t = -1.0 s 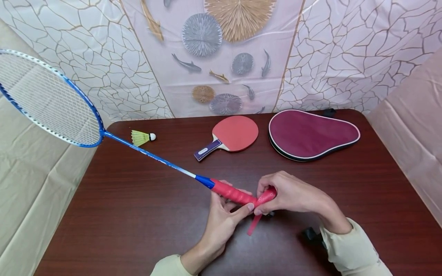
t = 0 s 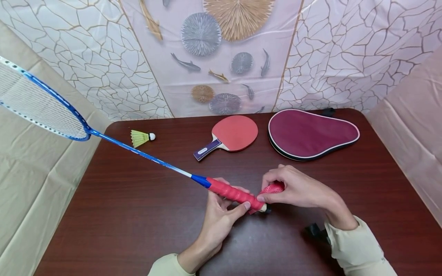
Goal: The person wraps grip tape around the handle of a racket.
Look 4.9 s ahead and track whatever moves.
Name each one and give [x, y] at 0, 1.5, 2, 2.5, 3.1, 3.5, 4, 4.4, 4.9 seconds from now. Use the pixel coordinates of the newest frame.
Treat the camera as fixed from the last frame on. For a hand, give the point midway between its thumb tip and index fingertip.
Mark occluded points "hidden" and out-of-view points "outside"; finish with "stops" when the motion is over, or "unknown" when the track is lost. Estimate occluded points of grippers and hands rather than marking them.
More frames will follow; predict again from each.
blue and white badminton racket: [122, 145] [137, 139] [135, 136] [128, 141] [129, 137] [131, 133] [125, 128] [138, 131] [133, 143]
red grip tape: [274, 189] [268, 199] [270, 195] [268, 193] [270, 191] [268, 193] stops
right hand: [267, 198] [260, 206] [261, 203] [261, 204] [264, 200] [262, 201] [262, 202] stops

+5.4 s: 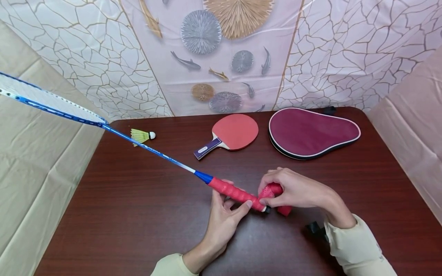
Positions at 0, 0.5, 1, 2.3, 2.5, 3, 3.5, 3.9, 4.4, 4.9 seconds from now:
blue and white badminton racket: [134, 141] [133, 140] [129, 139] [117, 151] [134, 152] [136, 149] [136, 144] [129, 147] [129, 147] [142, 150]
red grip tape: [271, 192] [270, 195] [269, 195] [273, 196] [274, 196] [276, 198] [277, 200] stops
left hand: [246, 191] [247, 190] [248, 195] [249, 196] [249, 195] [252, 195] [256, 199] stops
right hand: [266, 199] [264, 204] [264, 205] [267, 206] [269, 207] [274, 208] [274, 210] [275, 207] [270, 209] [276, 211]

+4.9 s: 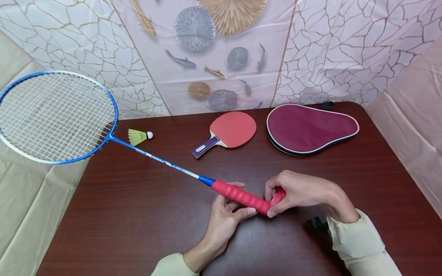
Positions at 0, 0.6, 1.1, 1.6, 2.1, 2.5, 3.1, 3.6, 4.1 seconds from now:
blue and white badminton racket: [138, 150] [152, 133] [133, 138] [130, 141] [129, 141] [138, 135] [120, 147] [129, 143] [127, 143]
red grip tape: [278, 198] [276, 199] [272, 201] [278, 201] [281, 194] [279, 195] [277, 197] [274, 207] [280, 215]
right hand: [274, 209] [273, 210] [270, 212] [280, 208] [284, 201] [274, 205] [270, 207] stops

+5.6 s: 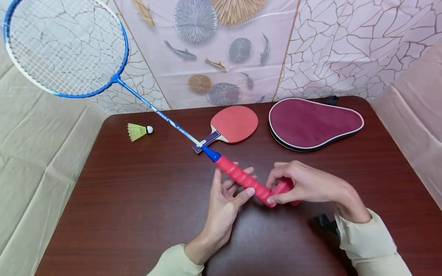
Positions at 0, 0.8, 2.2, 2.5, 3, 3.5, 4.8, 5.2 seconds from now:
blue and white badminton racket: [144, 100] [129, 123] [127, 129] [117, 145] [114, 141] [130, 134] [134, 123] [148, 114]
left hand: [249, 175] [246, 175] [254, 185] [257, 189] [253, 185] [255, 186] [251, 181] [247, 179]

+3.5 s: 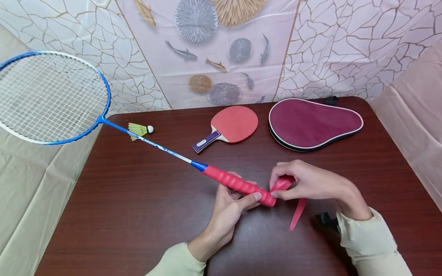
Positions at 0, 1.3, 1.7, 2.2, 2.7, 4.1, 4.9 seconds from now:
blue and white badminton racket: [131, 133] [135, 122] [149, 113] [152, 106] [145, 111] [140, 116] [138, 116]
red grip tape: [282, 185] [278, 193] [279, 194] [277, 192] [282, 189] stops
left hand: [255, 185] [251, 180] [247, 178] [246, 175] [243, 174] [247, 180] [244, 176]
right hand: [277, 193] [274, 202] [277, 204] [276, 203] [278, 197] stops

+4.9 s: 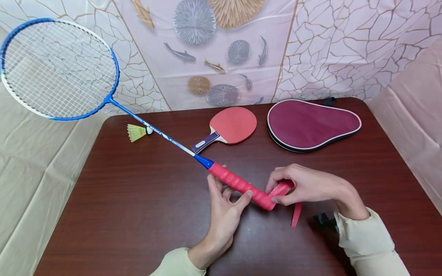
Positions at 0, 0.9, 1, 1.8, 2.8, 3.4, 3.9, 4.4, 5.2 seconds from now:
blue and white badminton racket: [137, 117] [137, 116] [136, 121] [126, 127] [132, 122] [133, 118] [135, 126] [126, 131] [126, 123]

